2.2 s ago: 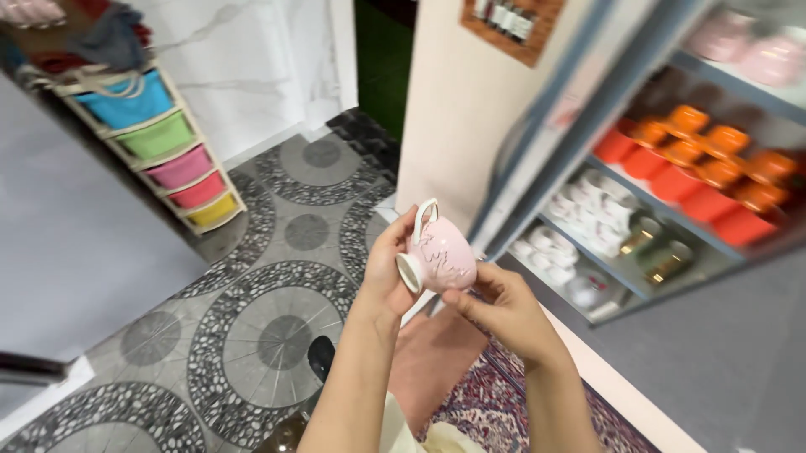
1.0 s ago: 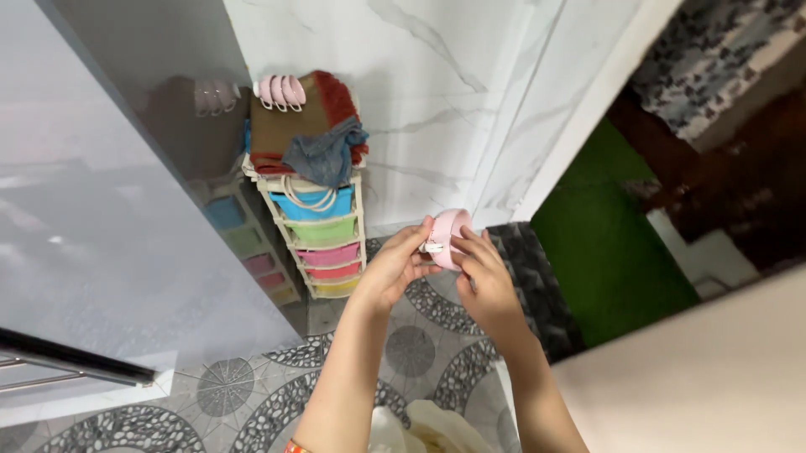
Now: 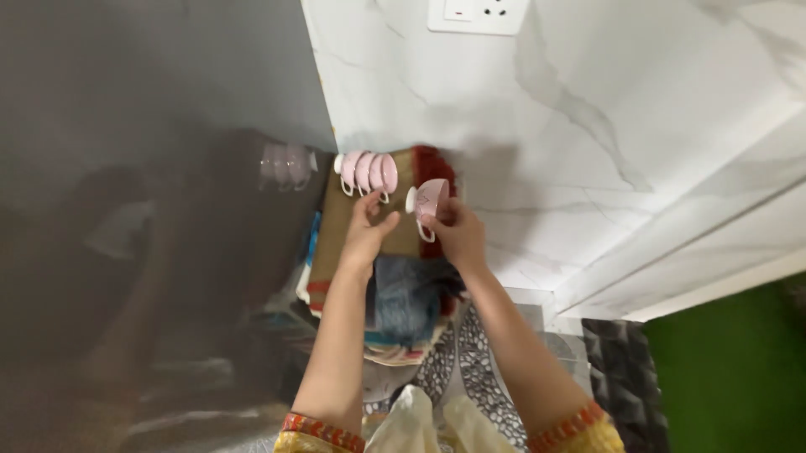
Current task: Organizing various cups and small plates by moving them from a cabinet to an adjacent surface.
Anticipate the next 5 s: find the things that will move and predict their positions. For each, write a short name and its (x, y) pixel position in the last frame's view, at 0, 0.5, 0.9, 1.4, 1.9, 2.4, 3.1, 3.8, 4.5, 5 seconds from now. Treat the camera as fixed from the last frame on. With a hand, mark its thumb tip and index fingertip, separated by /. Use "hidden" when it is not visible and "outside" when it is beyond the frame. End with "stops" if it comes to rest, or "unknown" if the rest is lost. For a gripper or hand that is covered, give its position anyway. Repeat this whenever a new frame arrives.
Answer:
pink teacup with white handle: (429, 200) (388, 148) (374, 143) (383, 150) (397, 160) (397, 160) hidden hidden hidden hidden
left hand: (397, 216)/(379, 192) (358, 193)/(357, 155) (362, 197)/(357, 155) (366, 198)/(362, 158) (382, 203)/(384, 184) (509, 282)/(497, 268) outside unknown
right hand: (424, 216)/(434, 209) (386, 172)/(395, 167) (375, 168)/(383, 165) (378, 174)/(387, 169) (415, 195)/(414, 177) (553, 335)/(547, 323) outside unknown

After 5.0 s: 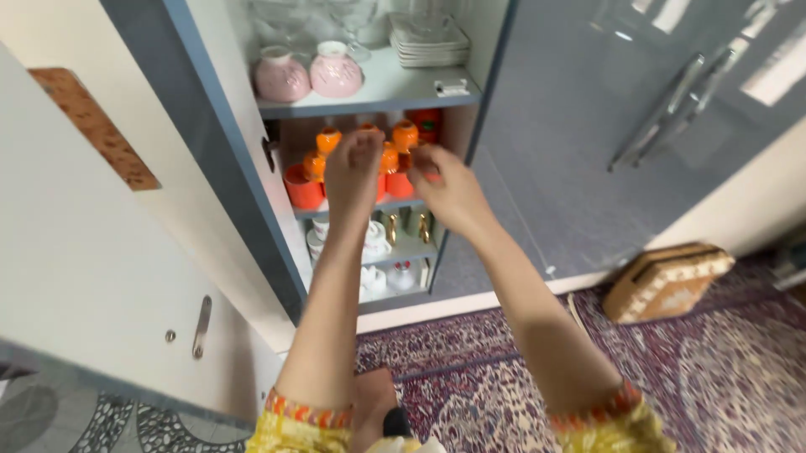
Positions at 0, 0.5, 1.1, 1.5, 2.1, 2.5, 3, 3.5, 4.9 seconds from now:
pink teacup with white handle: (335, 72) (339, 61) (343, 50) (355, 38) (455, 199) (486, 366) outside outside outside
left hand: (377, 136)/(379, 137) (351, 37)/(322, 24) (341, 51)/(326, 32) (358, 41)/(350, 37) (408, 208)/(423, 206) (431, 356)/(442, 348) outside outside outside
right hand: (412, 173)/(417, 149) (345, 82)/(356, 40) (341, 67)/(354, 34) (355, 54)/(362, 41) (444, 229)/(468, 174) (466, 395)/(492, 305) outside/(472, 384) outside outside

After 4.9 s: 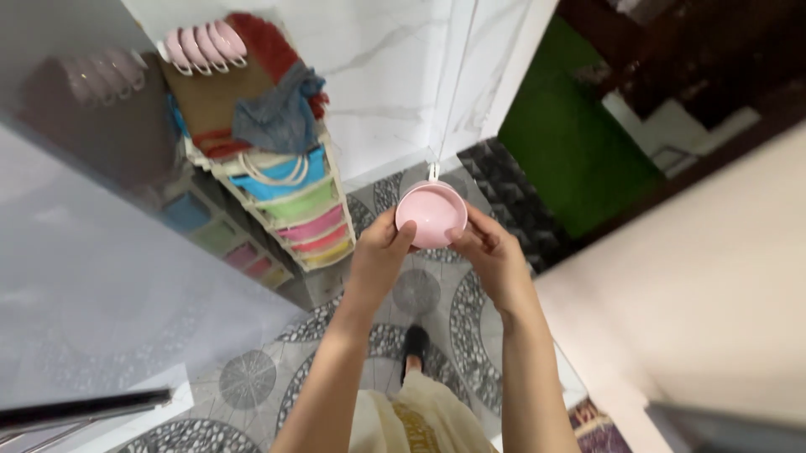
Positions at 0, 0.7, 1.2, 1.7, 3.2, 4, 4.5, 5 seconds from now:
pink teacup with white handle: (431, 214) (385, 83) (307, 16) outside outside hidden hidden hidden
left hand: (411, 222)/(416, 212) (333, 70)/(367, 88) (306, 16)/(288, 17) (274, 37)/(262, 33) (303, 7)/(302, 16) (583, 223)/(586, 237) outside outside
right hand: (452, 235)/(455, 203) (407, 78)/(396, 52) (331, 12)/(323, 23) (305, 3)/(309, 2) (347, 8)/outside (602, 304)/(604, 283) outside outside

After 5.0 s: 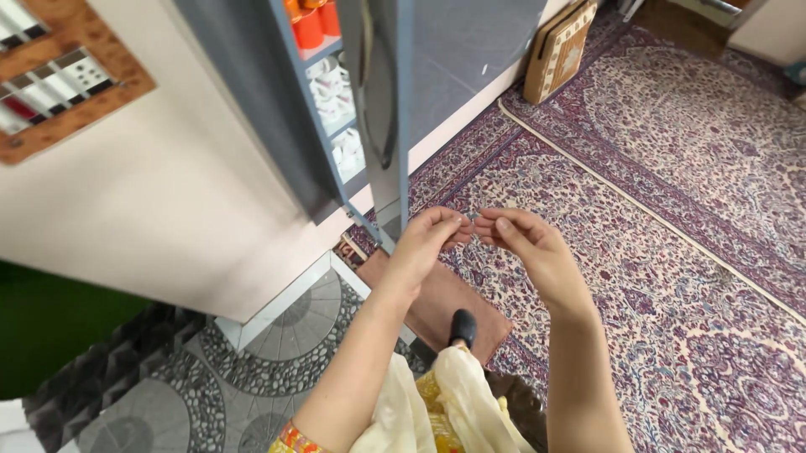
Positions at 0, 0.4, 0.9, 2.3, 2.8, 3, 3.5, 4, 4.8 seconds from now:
pink teacup with white handle: hidden outside outside outside outside outside outside (573, 26) outside
left hand: (456, 219)/(464, 221) (494, 111)/(504, 114) (456, 37)/(462, 43) outside outside outside outside (496, 78)/(478, 54) outside
right hand: (500, 223)/(483, 213) (518, 98)/(503, 98) (478, 28)/(464, 25) outside outside outside outside (597, 49)/(492, 21) outside

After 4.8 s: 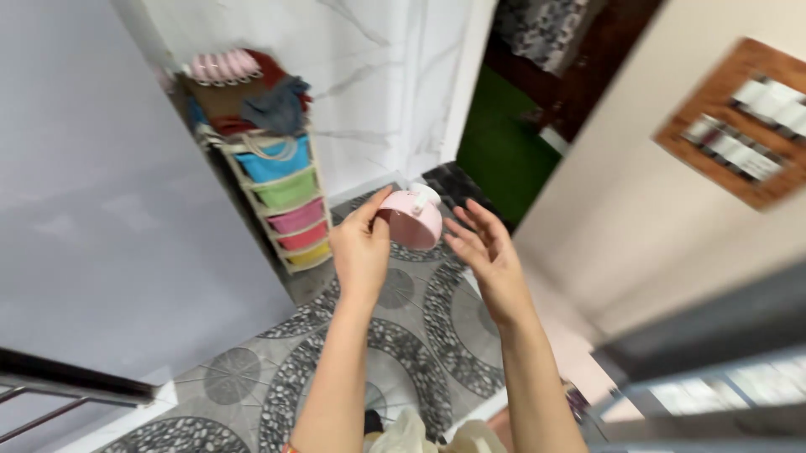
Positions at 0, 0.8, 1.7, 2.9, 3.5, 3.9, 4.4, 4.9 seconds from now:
pink teacup with white handle: (411, 216) (305, 84) (280, 42) (276, 38) (273, 42) (277, 42) (278, 19) (278, 19)
left hand: (381, 216)/(387, 190) (292, 102)/(283, 88) (265, 53)/(261, 40) (259, 57)/(261, 57) (258, 68)/(262, 68) (256, 73)/(258, 73) (269, 70)/(270, 66) (315, 83)/(320, 79)
right hand: (454, 245)/(468, 203) (322, 98)/(325, 81) (306, 44)/(300, 34) (295, 55)/(291, 57) (291, 59)/(290, 65) (298, 62)/(300, 65) (323, 55)/(321, 48) (373, 88)/(370, 84)

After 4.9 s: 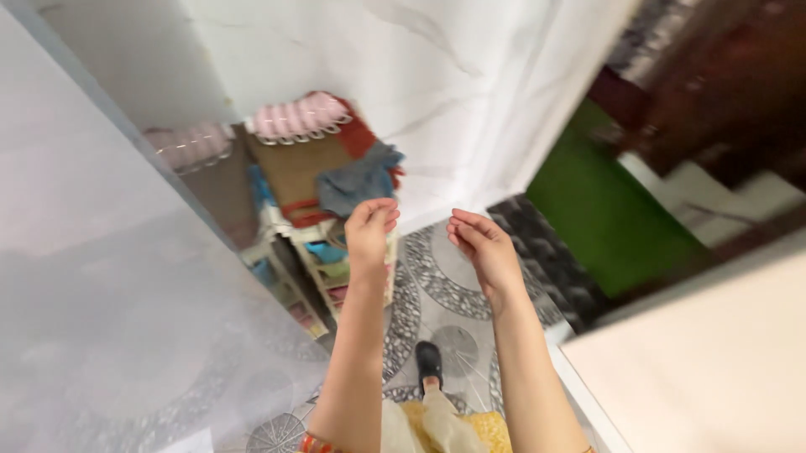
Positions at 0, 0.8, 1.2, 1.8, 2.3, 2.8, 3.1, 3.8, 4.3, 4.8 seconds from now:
left hand: (385, 208)/(391, 203) outside unknown
right hand: (462, 224)/(456, 213) outside unknown

